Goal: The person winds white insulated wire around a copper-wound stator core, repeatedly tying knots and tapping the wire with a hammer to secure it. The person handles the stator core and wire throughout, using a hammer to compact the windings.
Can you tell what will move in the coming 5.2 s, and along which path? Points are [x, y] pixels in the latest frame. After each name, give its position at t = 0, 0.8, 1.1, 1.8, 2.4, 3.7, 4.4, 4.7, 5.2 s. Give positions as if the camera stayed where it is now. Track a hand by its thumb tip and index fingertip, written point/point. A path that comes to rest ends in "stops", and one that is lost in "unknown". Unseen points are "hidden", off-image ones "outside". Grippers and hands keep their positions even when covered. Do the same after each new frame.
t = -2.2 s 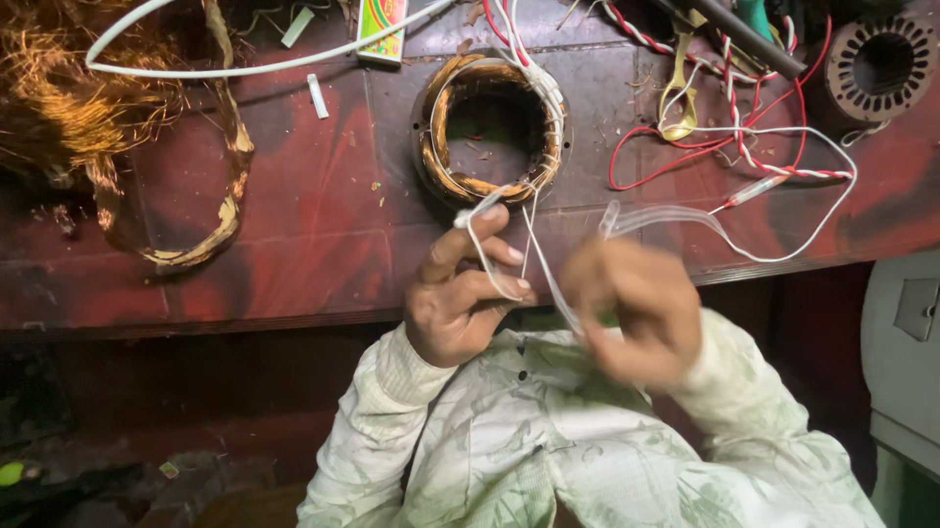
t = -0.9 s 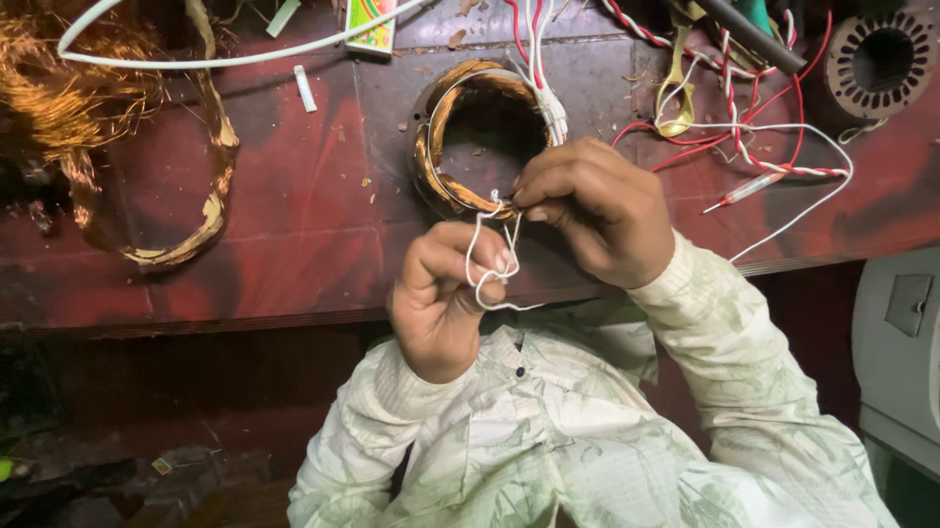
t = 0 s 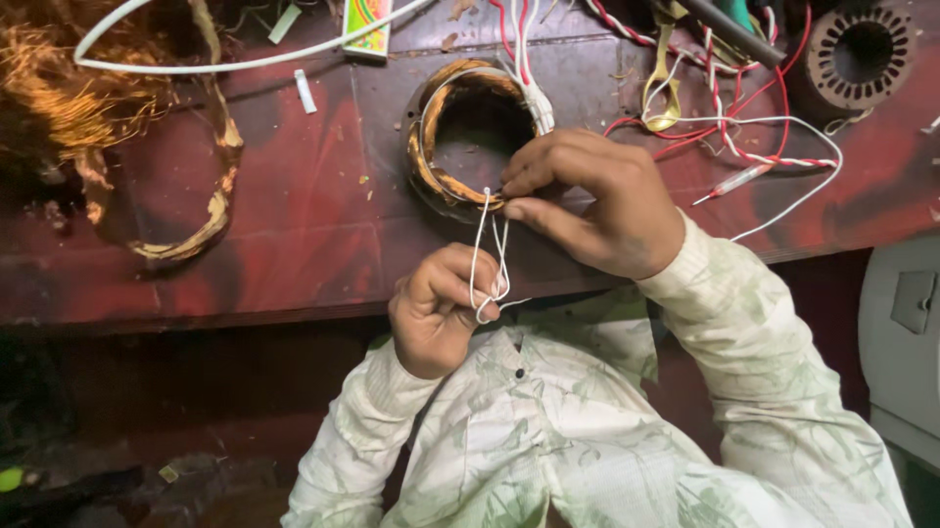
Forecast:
copper-wound stator core with lead wires: [476, 139] [479, 135] [478, 135] [480, 142] [481, 140] [500, 150] [482, 161] [487, 167] [483, 158]
thin white binding wire: [491, 279] [465, 349] [440, 346] [497, 262] [478, 258] [500, 215] [482, 241] [475, 219] [491, 265]
left hand: [501, 301]/[471, 297] [467, 449]/[485, 442] [448, 408]/[438, 429] [489, 265]/[486, 255] [451, 274]/[471, 282] [453, 80]/[473, 121] [445, 297]/[437, 302] [448, 264]/[436, 279] [491, 339]/[470, 321]
right hand: [515, 211]/[518, 188] [514, 210]/[525, 189] [514, 212]/[526, 192] [514, 220]/[530, 201] [524, 210]/[529, 191] [516, 235]/[511, 203] [514, 241]/[517, 198] stops

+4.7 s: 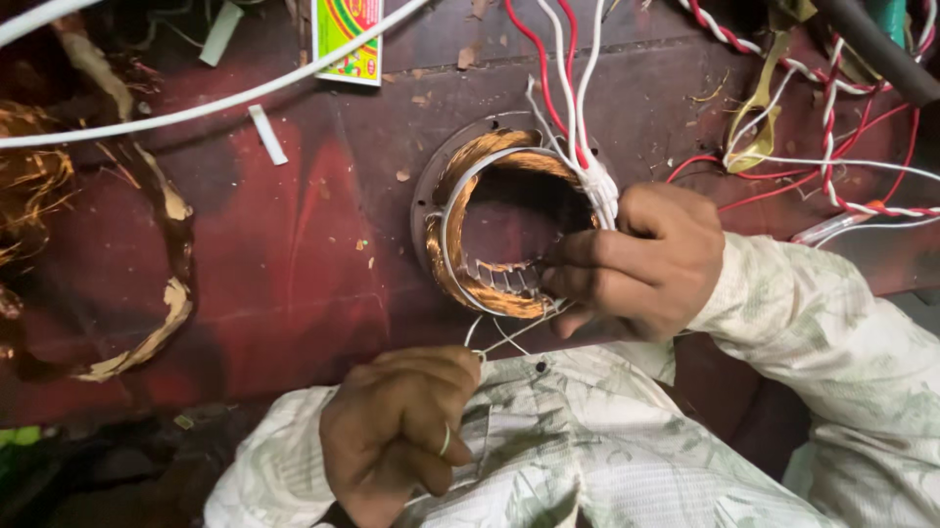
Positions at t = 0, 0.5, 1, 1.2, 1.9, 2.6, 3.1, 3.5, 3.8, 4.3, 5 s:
copper-wound stator core with lead wires: [508, 217] [508, 273] [502, 270] [502, 263] [510, 275] [537, 278] [520, 290] [508, 288] stops
thin white binding wire: [492, 337] [511, 374] [509, 372] [512, 386] [530, 405] [530, 405] [530, 405] [515, 366] [517, 380] [533, 371] [536, 360]
left hand: [456, 461]/[441, 439] [510, 485]/[483, 450] [549, 491]/[523, 474] [557, 511]/[545, 478] [501, 361]/[516, 350] [487, 345]/[492, 350] [500, 357]/[497, 369] [487, 368]/[488, 367] [488, 353]/[493, 354] [536, 396]/[549, 414] [530, 387]/[552, 403]
right hand: [550, 315]/[552, 263] [543, 342]/[556, 295] [525, 322]/[564, 290] [524, 316]/[564, 288] [532, 318]/[558, 287] [828, 239]/[867, 214] [797, 311]/[811, 313] [533, 421]/[525, 410] [570, 420]/[562, 408] [583, 285]/[560, 262] [581, 302]/[564, 276]

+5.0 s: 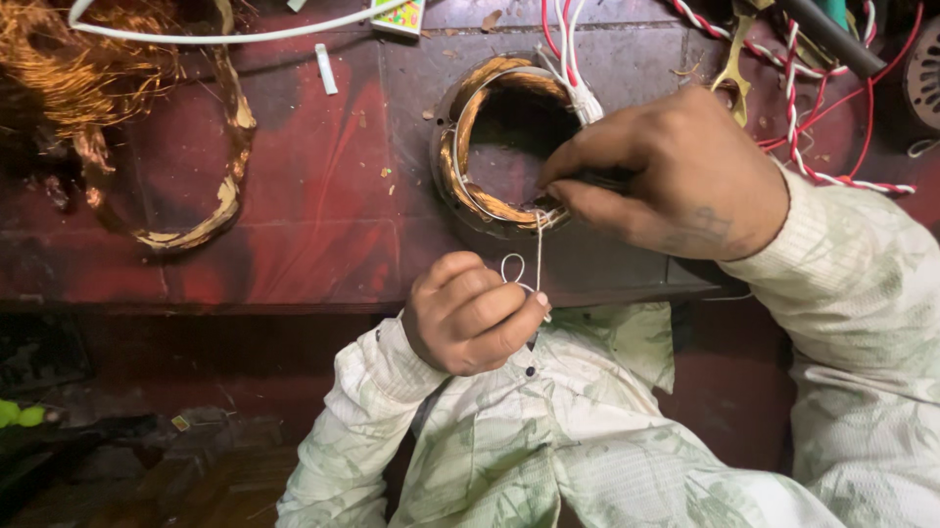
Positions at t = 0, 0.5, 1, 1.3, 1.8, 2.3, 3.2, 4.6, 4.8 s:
thin white binding wire: [529, 273] [521, 286] [496, 278] [495, 275] [542, 242] [538, 235] [526, 245] [544, 260] [539, 236]
left hand: [523, 305]/[542, 302] [500, 288]/[515, 276] [513, 292]/[532, 286] [515, 296]/[527, 296] [517, 289]/[512, 287] [514, 285]/[504, 279] [509, 287]/[497, 278] [521, 294]/[553, 290] [489, 179]/[515, 184]
right hand: [567, 202]/[553, 179] [551, 219]/[556, 195] [546, 422]/[500, 378] [530, 301]/[509, 263] [792, 309]/[820, 294] [588, 236]/[611, 208] [569, 248]/[573, 230] [537, 233]/[555, 214] [540, 237]/[551, 211]

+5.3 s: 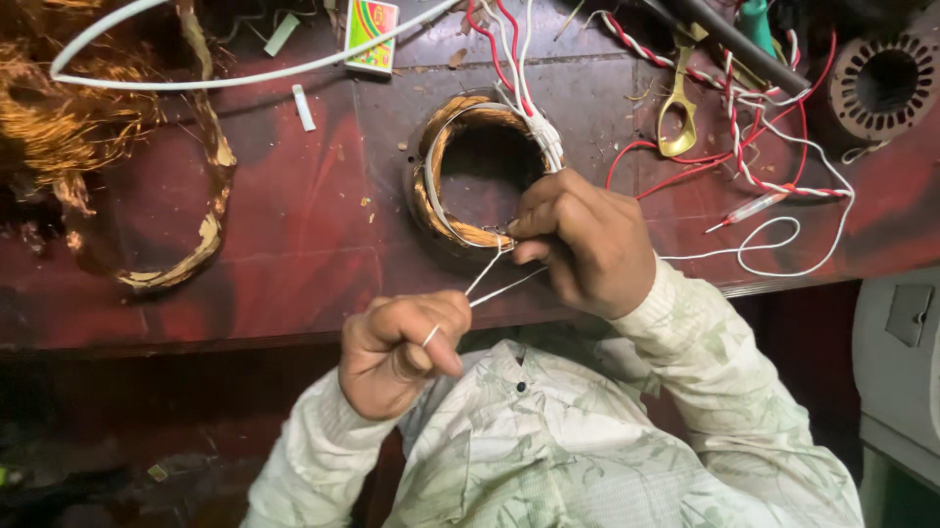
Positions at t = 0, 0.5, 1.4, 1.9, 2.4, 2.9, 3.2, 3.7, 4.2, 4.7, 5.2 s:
copper-wound stator core with lead wires: [485, 173] [481, 162] [481, 176] [481, 176] [481, 176] [505, 148] [508, 143] [523, 146] [501, 144] [501, 147] [501, 151]
thin white binding wire: [485, 285] [479, 254] [472, 268] [477, 285] [461, 283] [522, 255] [537, 211] [490, 260] [485, 315] stops
left hand: [430, 367]/[453, 367] [459, 317]/[471, 309] [538, 399]/[543, 384] [506, 396]/[593, 179] [469, 268]/[498, 150] [539, 235]/[552, 181] [551, 228]/[548, 202] [552, 228]/[548, 207] [525, 223]/[527, 204] [498, 233]/[527, 204] [500, 245]/[511, 223]
right hand: [509, 243]/[523, 222] [516, 275]/[507, 226] [517, 279]/[487, 276] [519, 292]/[498, 280] [511, 312]/[495, 296] [472, 416]/[455, 397] [454, 421]/[450, 404] [415, 390]/[417, 370] [543, 395]/[516, 355] [714, 138]/[728, 113] [689, 164]/[694, 147]

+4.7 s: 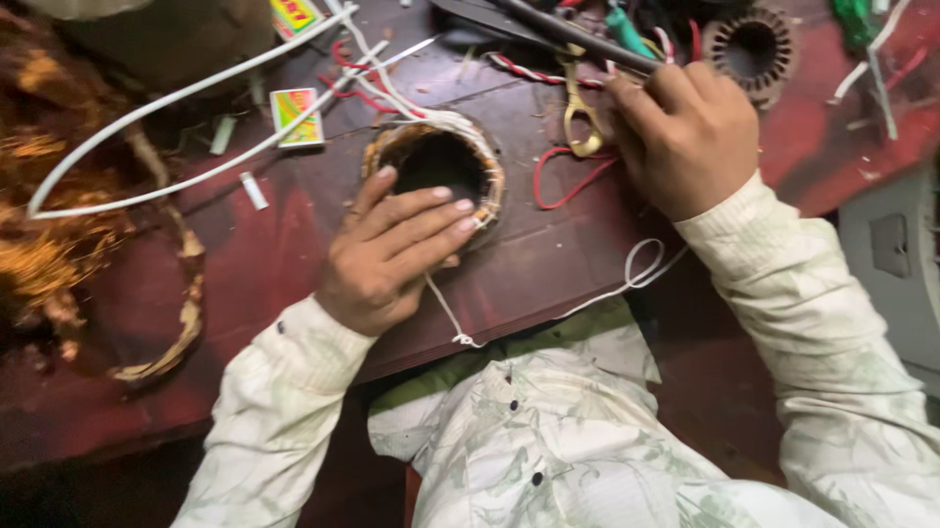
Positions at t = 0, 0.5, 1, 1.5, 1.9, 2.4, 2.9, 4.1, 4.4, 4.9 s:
thin white binding wire: [466, 339] [466, 339] [466, 339] [466, 339] [466, 339] [472, 319] [495, 298] [483, 318] [454, 312] [477, 283]
left hand: [453, 255]/[467, 222] [454, 265]/[454, 242] [448, 257]/[462, 250] [448, 247]/[445, 232] [452, 255]/[463, 254] [457, 266]/[462, 245] [496, 306]/[486, 299] [477, 302]/[472, 287] [482, 307]/[485, 295] [484, 305]/[476, 299]
right hand: [621, 122]/[622, 98] [589, 150]/[583, 134] [508, 235]/[457, 202] [502, 226]/[491, 202] [489, 230]/[471, 203] [553, 116]/[549, 100] [501, 196]/[485, 176] [465, 281]/[441, 237] [506, 445]/[457, 425] [550, 294]/[546, 290]

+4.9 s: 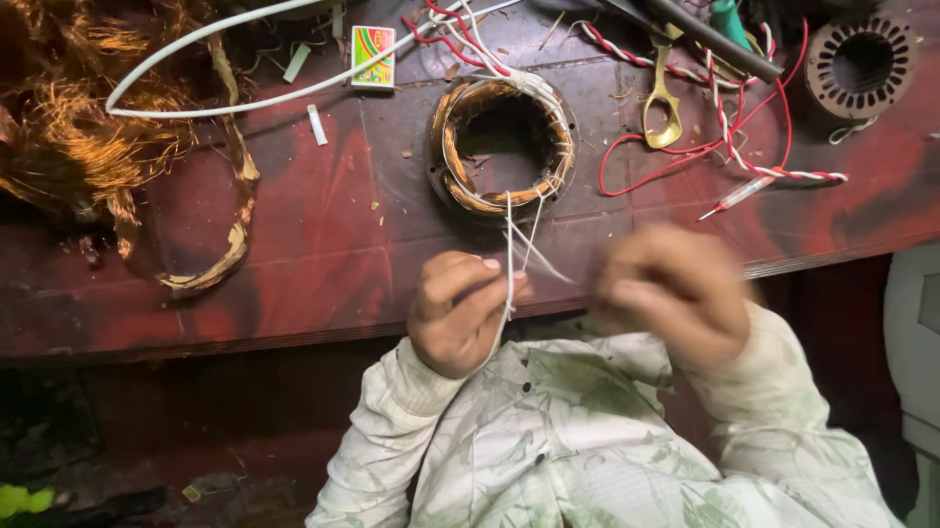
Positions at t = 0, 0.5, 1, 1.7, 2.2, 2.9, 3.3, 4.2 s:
thin white binding wire: [513, 264] [523, 238] [522, 279] [513, 252] [519, 251] [476, 262] [532, 237] [504, 155]
left hand: [521, 287]/[518, 278] [524, 278]/[509, 264] [512, 273]/[502, 270] [501, 270]/[495, 267] [527, 285]/[533, 274] [493, 314]/[480, 299] [544, 256]/[535, 252] [475, 194]/[507, 243]
right hand: [598, 288]/[595, 283] [602, 272]/[620, 240] [555, 441]/[569, 418] [557, 210]/[576, 182] [547, 204]/[566, 182] [540, 206]/[553, 185] [542, 212]/[539, 188] [551, 206]/[553, 187]

